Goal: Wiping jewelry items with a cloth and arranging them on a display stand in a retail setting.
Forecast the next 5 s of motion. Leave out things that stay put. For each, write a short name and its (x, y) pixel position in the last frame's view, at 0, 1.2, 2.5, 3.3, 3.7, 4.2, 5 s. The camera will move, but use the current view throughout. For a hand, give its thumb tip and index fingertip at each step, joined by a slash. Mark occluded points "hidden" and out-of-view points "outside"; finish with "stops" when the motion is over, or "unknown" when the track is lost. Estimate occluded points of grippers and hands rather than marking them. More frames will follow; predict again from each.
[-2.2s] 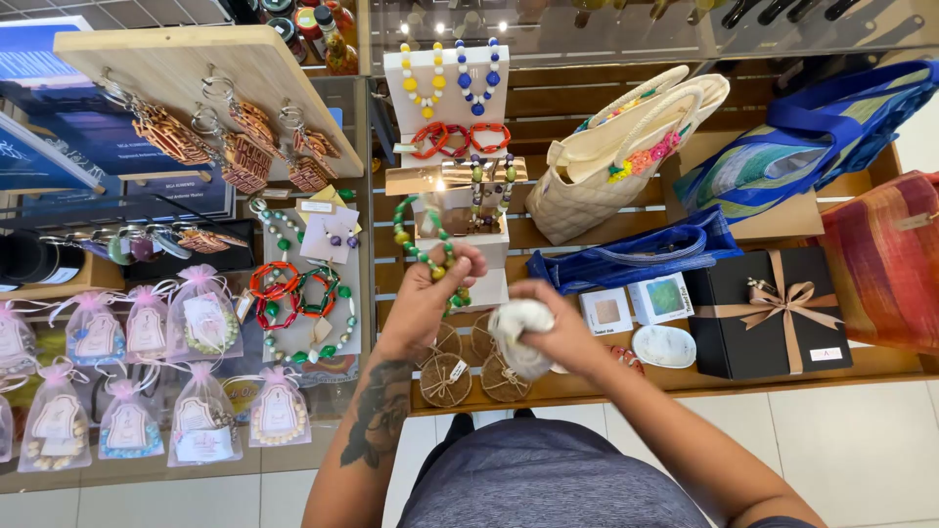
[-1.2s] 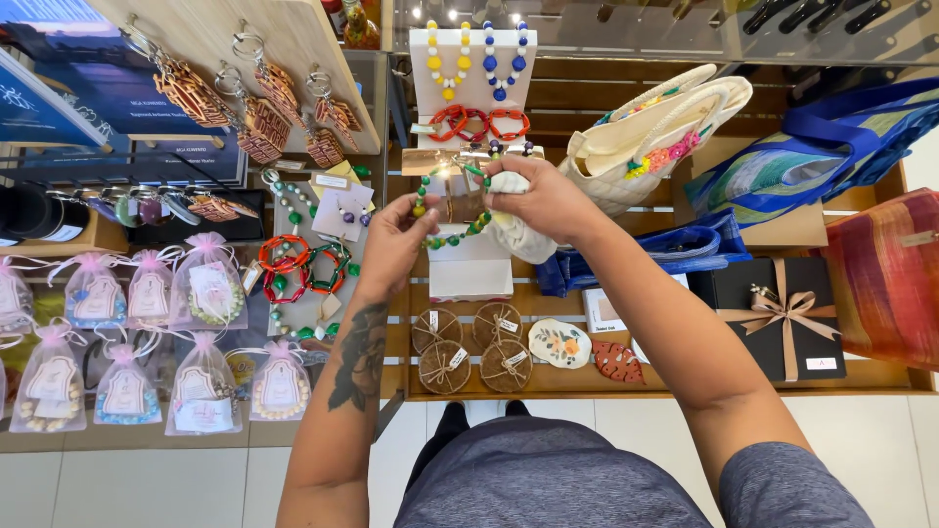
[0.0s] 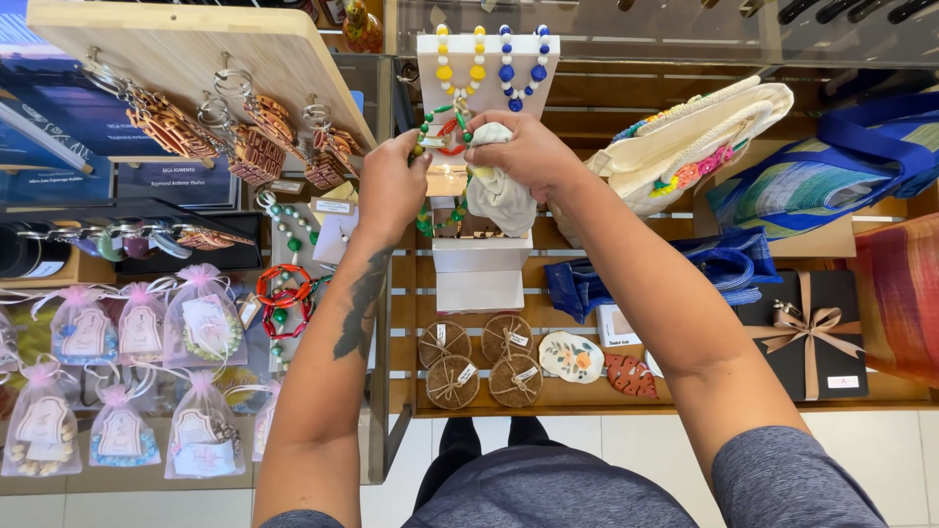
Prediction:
white cloth: (499, 188) (484, 167) (515, 164) (472, 174) (449, 171) (448, 174) (545, 248)
green beaded necklace: (443, 164) (456, 176) (457, 208) (451, 198) (454, 206) (456, 213) (441, 210)
copper T-bar jewelry stand: (455, 179) (455, 179) (455, 179) (455, 179) (455, 179) (455, 179) (480, 187)
left hand: (429, 154)/(420, 132) (447, 149)/(436, 131) (435, 181)/(428, 171) (431, 180)/(421, 184) (436, 183)/(427, 173) (435, 180)/(429, 190) (428, 224)/(402, 202)
right hand: (466, 158)/(464, 138) (464, 144)/(461, 124) (452, 177)/(426, 167) (448, 163)/(432, 156) (466, 176)/(438, 174) (460, 177)/(439, 179) (534, 218)/(534, 203)

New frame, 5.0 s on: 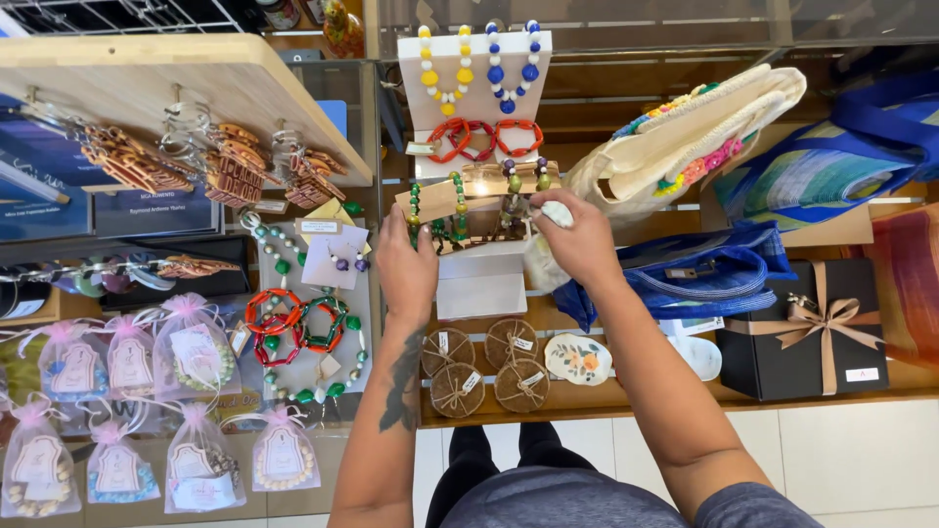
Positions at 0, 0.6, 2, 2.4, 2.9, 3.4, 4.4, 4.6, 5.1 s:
white cloth: (547, 249) (524, 188) (537, 198) (535, 273) (491, 264) (482, 226) (494, 279) (475, 274) (494, 279)
purple and olive beaded necklace: (524, 194) (503, 198) (518, 197) (536, 190) stops
left hand: (424, 228)/(396, 206) (420, 211)/(398, 194) (412, 216)/(390, 191) (416, 205)/(395, 173) (414, 190)/(397, 164) (415, 185)/(408, 166) (426, 203)/(415, 183) (423, 204)/(418, 186) (430, 196)/(419, 182)
right hand: (535, 218)/(534, 202) (540, 187)/(519, 166) (530, 216)/(517, 149) (499, 251)/(494, 232) (455, 237)/(461, 225) (450, 198)/(457, 195) (470, 263)/(456, 236) (455, 257)/(444, 216) (478, 265)/(462, 236)

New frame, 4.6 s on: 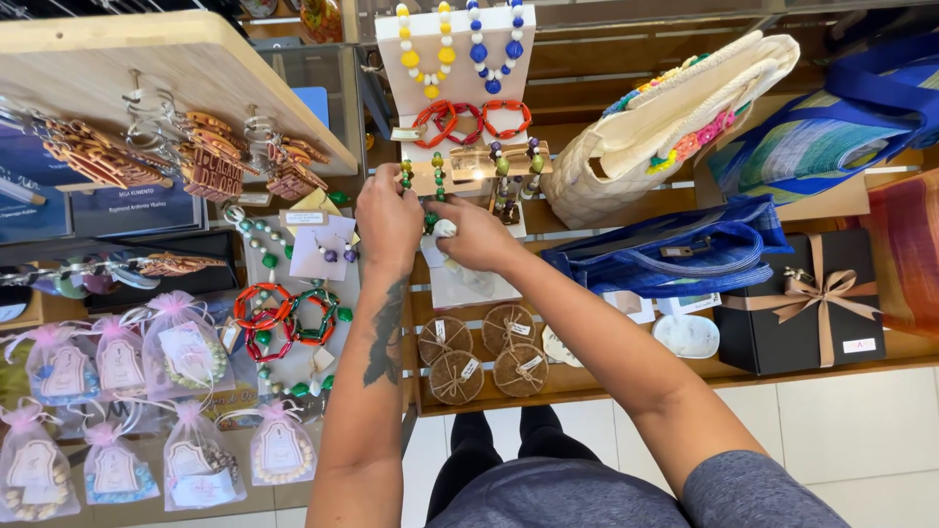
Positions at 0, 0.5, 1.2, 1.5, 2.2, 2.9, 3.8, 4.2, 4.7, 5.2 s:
white cloth: (461, 261) (480, 266) (532, 228) (528, 217) (525, 221) (538, 224) stops
green beaded necklace: (423, 191) (428, 193) (452, 220) (454, 217) (451, 218) (456, 220) stops
left hand: (405, 191)/(399, 172) (412, 182)/(400, 168) (465, 195)/(472, 155) (468, 197)/(475, 153) (465, 196)/(478, 150) (468, 196)/(479, 154) (472, 197)/(479, 144) (473, 196)/(470, 161) stops
right hand: (440, 244)/(427, 202) (463, 252)/(446, 223) (547, 171)/(534, 172) (545, 162)/(531, 163) (547, 170)/(534, 169) (550, 171)/(541, 170) stops

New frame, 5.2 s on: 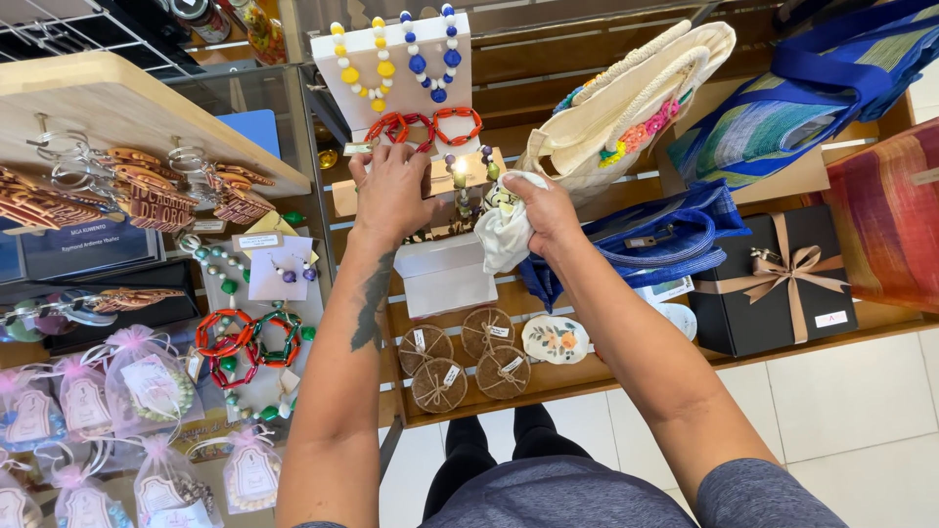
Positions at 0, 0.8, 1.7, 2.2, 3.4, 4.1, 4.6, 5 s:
white cloth: (505, 229) (505, 235) (475, 267) hidden (466, 219) (471, 238) (509, 251) (510, 249)
green beaded necklace: (421, 233) (417, 235) (422, 229) (420, 228) hidden hidden (390, 207) (390, 207)
left hand: (440, 208)/(425, 177) (440, 210)/(429, 159) (441, 203)/(431, 162) (442, 201)/(429, 173) (438, 199)/(431, 168) (442, 197)/(433, 154) (484, 208)/(469, 197) (478, 199)/(472, 201)
right hand: (507, 178)/(503, 171) (505, 189)/(503, 178) (480, 272)/(483, 220) (492, 272)/(481, 224) (457, 213)/(468, 205) (466, 236)/(476, 220) (501, 231)/(499, 204) (502, 233)/(495, 201)

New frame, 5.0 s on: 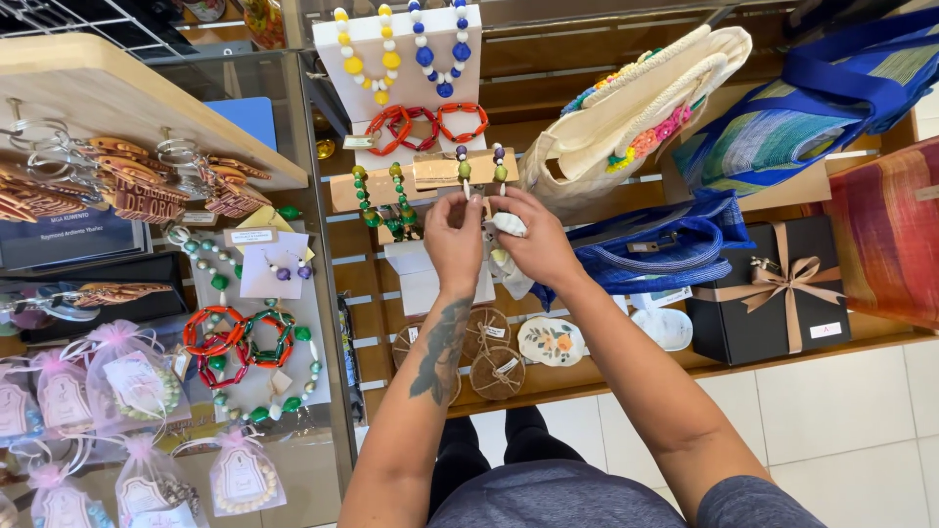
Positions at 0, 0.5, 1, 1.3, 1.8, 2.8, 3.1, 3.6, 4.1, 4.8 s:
white cloth: (508, 252) (502, 254) (508, 256) (521, 253) (516, 234) (504, 226) (508, 221) (507, 225) (511, 225) (496, 252)
green beaded necklace: (383, 202) (383, 202) (383, 202) (383, 202) (418, 231) (410, 230) (411, 232) (412, 231) (383, 202) (383, 202)
left hand: (476, 199)/(470, 200) (455, 207)/(451, 208) (447, 206)/(441, 203) (446, 224)/(437, 212) (431, 208)/(428, 151) (438, 200)/(423, 185) (438, 200)/(425, 185) (437, 195)/(427, 179) (384, 227)/(382, 228) (413, 234)/(409, 230)
right hand: (500, 235)/(494, 201) (494, 239)/(483, 206) (499, 240)/(486, 208) (515, 228)/(514, 204) (522, 179)/(515, 175) (519, 175)/(511, 174) (523, 171)/(515, 169) (523, 174)/(515, 174) (524, 175)/(515, 175) (481, 222)/(483, 199)

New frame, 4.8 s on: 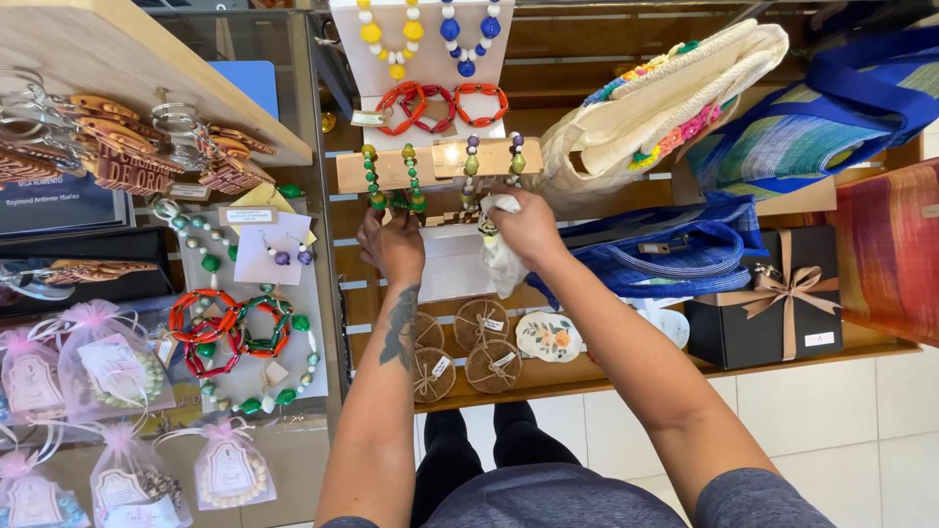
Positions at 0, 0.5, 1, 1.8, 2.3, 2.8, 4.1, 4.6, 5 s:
white cloth: (502, 246) (487, 198) (485, 199) (482, 239) (501, 311) (514, 259) (519, 240) (519, 240) (540, 234)
left hand: (414, 220)/(410, 216) (416, 217)/(407, 213) (412, 215)/(405, 212) (413, 255)/(404, 248) (429, 246)/(423, 234) (457, 188)/(450, 175) (361, 221)/(345, 205) (343, 184)/(340, 167) (389, 220)/(369, 207)
right hand: (489, 213)/(492, 190) (473, 193)/(482, 179) (475, 197)/(482, 179) (470, 221)/(479, 196) (499, 290)/(490, 263) (503, 237)/(494, 194) (511, 209)/(508, 190) (511, 208)/(509, 186) (537, 204)/(538, 184)

